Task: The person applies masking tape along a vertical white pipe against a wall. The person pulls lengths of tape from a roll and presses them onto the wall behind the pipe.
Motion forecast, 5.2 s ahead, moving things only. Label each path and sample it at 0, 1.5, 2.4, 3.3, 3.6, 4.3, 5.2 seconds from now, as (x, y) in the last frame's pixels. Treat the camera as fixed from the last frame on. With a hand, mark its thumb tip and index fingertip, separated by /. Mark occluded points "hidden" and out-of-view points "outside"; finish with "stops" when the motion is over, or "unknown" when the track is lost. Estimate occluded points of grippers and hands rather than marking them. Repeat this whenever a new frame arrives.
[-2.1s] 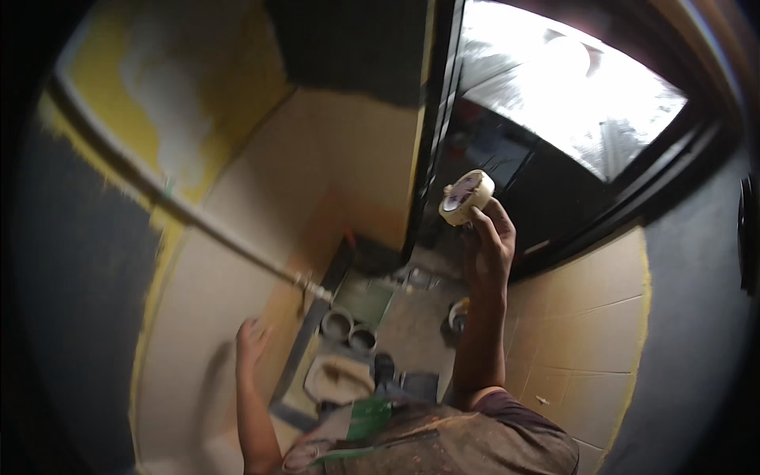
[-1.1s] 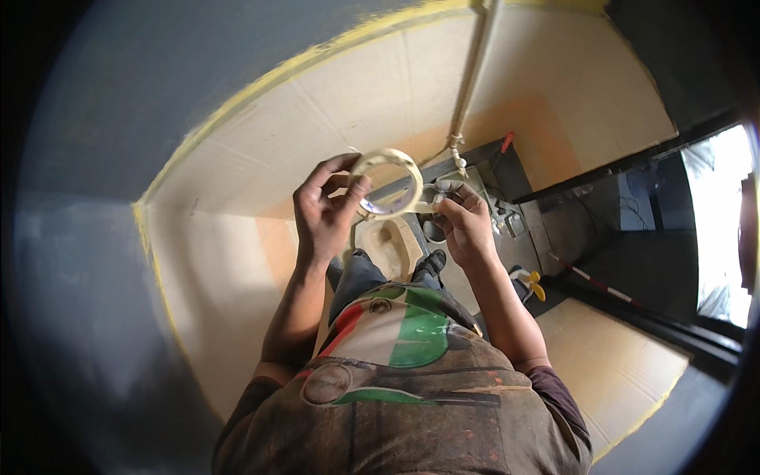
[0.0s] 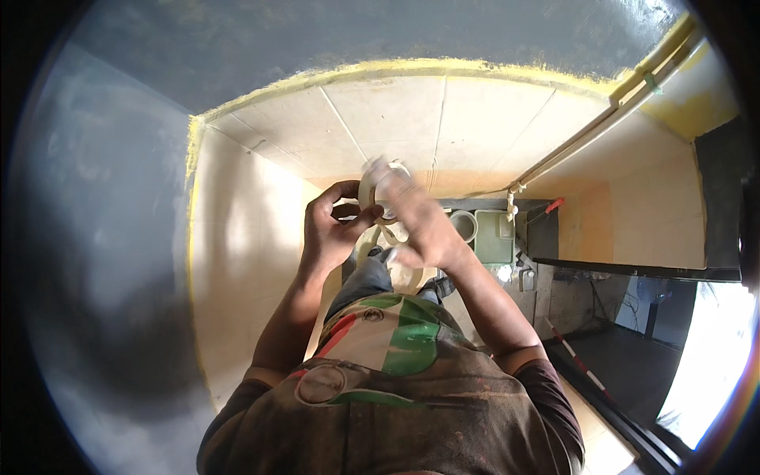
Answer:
roll of cream masking tape: (380, 190) (421, 192) (448, 197) (470, 189) (513, 204) (500, 195) (500, 242)
crinkled scrap of masking tape: hidden hidden (479, 254) (499, 265) (512, 258) hidden (510, 331)
left hand: (377, 207)/(370, 191) (397, 186)/(408, 175) (447, 208)/(451, 179) (477, 213)/(479, 180) (508, 244)/(518, 209) (513, 226)/(510, 201) (500, 229)/(504, 226)
right hand: (392, 223)/(411, 150) (459, 259)/(494, 210) (493, 272)/(494, 280) (517, 311)/(518, 299) (498, 271)/(516, 245) (502, 261)/(508, 251) (503, 331)/(508, 326)

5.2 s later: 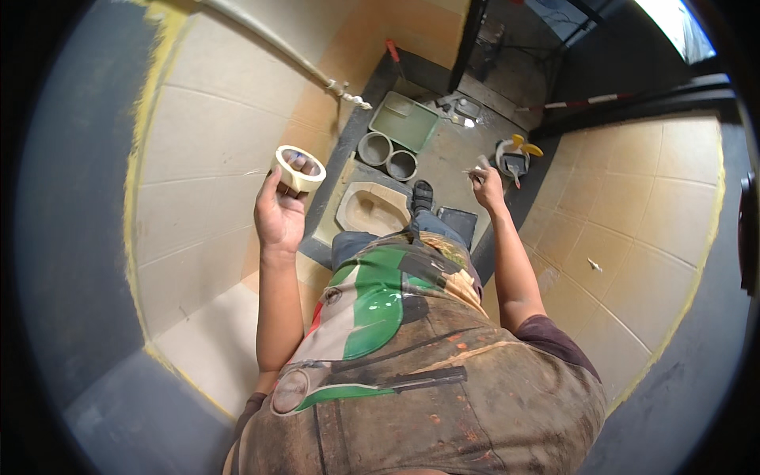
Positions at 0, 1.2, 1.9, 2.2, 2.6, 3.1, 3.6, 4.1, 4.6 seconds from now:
roll of cream masking tape: (299, 169) (335, 138) (369, 194) (350, 192) (283, 201) hidden hidden hidden hidden
left hand: (276, 169)/(288, 156) (368, 181)/(338, 127) (356, 179)/(355, 160) (344, 184)/(351, 169) (279, 195)/(289, 195) (265, 254)/(268, 252) (259, 266)/(260, 264) (283, 266)/(285, 265) (300, 261)/(301, 260)
right hand: (475, 176)/(473, 168) (379, 145)/(392, 152) (359, 163)/(362, 154) (349, 170)/(344, 159) (200, 129)/(184, 107) unknown

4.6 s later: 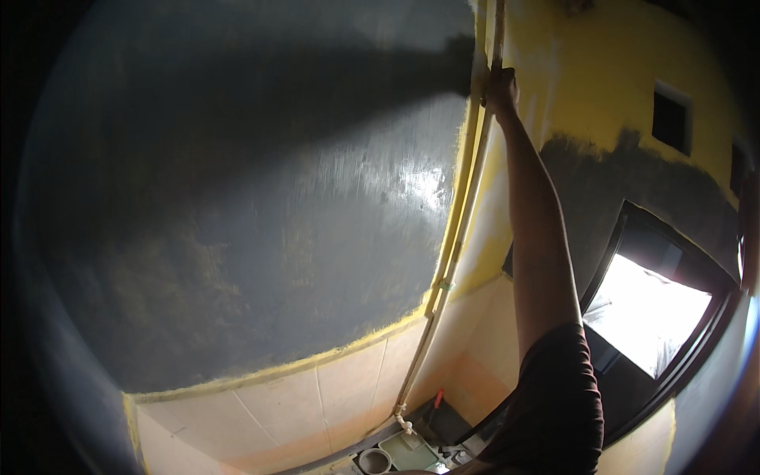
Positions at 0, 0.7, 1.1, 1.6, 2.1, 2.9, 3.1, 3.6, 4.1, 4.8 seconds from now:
roll of cream masking tape: hidden hidden hidden hidden (358, 441) (361, 462) (362, 467) (405, 461) (423, 435) (450, 339)
long strip of masking tape: hidden hidden hidden hidden hidden (360, 441) (394, 443) (471, 410) (510, 334) (508, 186)
left hand: outside outside outside outside (353, 425)/(360, 433) (351, 447)/(359, 450) (368, 457)/(383, 448) (402, 457)/(408, 446) (414, 429)/(420, 422) (449, 324)/(452, 322)
right hand: (488, 58)/(497, 73) (480, 81)/(498, 74) (490, 93)/(500, 89) (486, 110)/(495, 116) (437, 409)/(429, 396) (376, 430)/(377, 426) (419, 425)/(421, 424) (536, 349)/(537, 346) (574, 226)/(575, 225) (536, 48)/(540, 52)

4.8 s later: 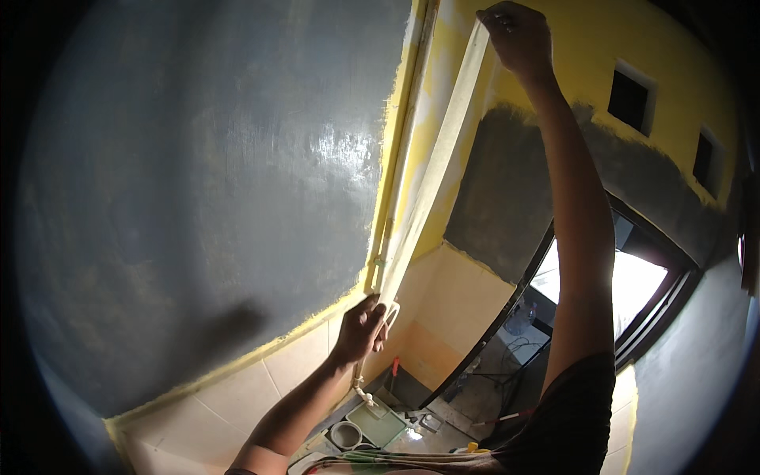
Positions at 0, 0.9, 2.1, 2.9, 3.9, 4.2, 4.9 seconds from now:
roll of cream masking tape: (387, 319) (334, 392) hidden (257, 429) (370, 398) stops
long strip of masking tape: (437, 164) (451, 286) (330, 420) (382, 400) (439, 447) (437, 446) (424, 435)
left hand: (385, 306)/(389, 301) (335, 371)/(337, 373) (297, 393)/(300, 390) (260, 429)/(256, 401) (370, 405)/(370, 402) (365, 406)/(368, 395) (369, 405)/(371, 392)

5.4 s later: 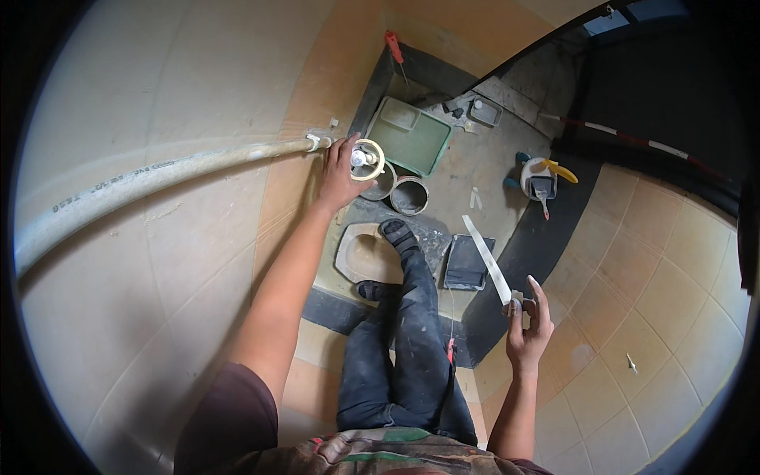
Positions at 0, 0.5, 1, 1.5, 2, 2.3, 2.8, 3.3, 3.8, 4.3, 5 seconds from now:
left hand: (374, 180)/(358, 137) (366, 176)/(359, 141) (359, 200)/(337, 158) unknown
right hand: (517, 303)/(531, 278) (504, 299)/(517, 273) (505, 300)/(515, 282) unknown

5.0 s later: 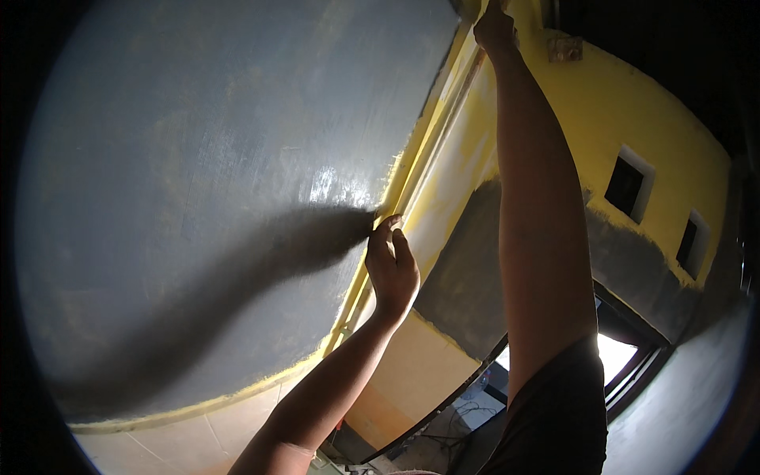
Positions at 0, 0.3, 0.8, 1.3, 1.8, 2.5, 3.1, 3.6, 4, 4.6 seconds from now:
long strip of masking tape: (432, 137) (432, 129) (425, 130) (421, 139) (424, 161) (418, 162) (409, 153) stops
left hand: (389, 228)/(388, 215) (395, 230)/(395, 219) (400, 237)/(389, 221) (389, 248)/(381, 232) (405, 254)/(393, 234) (399, 243)/(381, 227) (383, 236)/(375, 232) (368, 230)/(365, 228) (372, 229)/(373, 233) (388, 231)/(389, 237)
right hand: (477, 12)/(482, 0) (481, 16)/(519, 3) (470, 21)/(516, 16) (464, 38)/(516, 29) (462, 69)/(512, 54) (450, 74)/(500, 70) (448, 78)/(432, 74) (440, 74)/(429, 77) (444, 87)/(432, 78) (435, 78)/(424, 84)

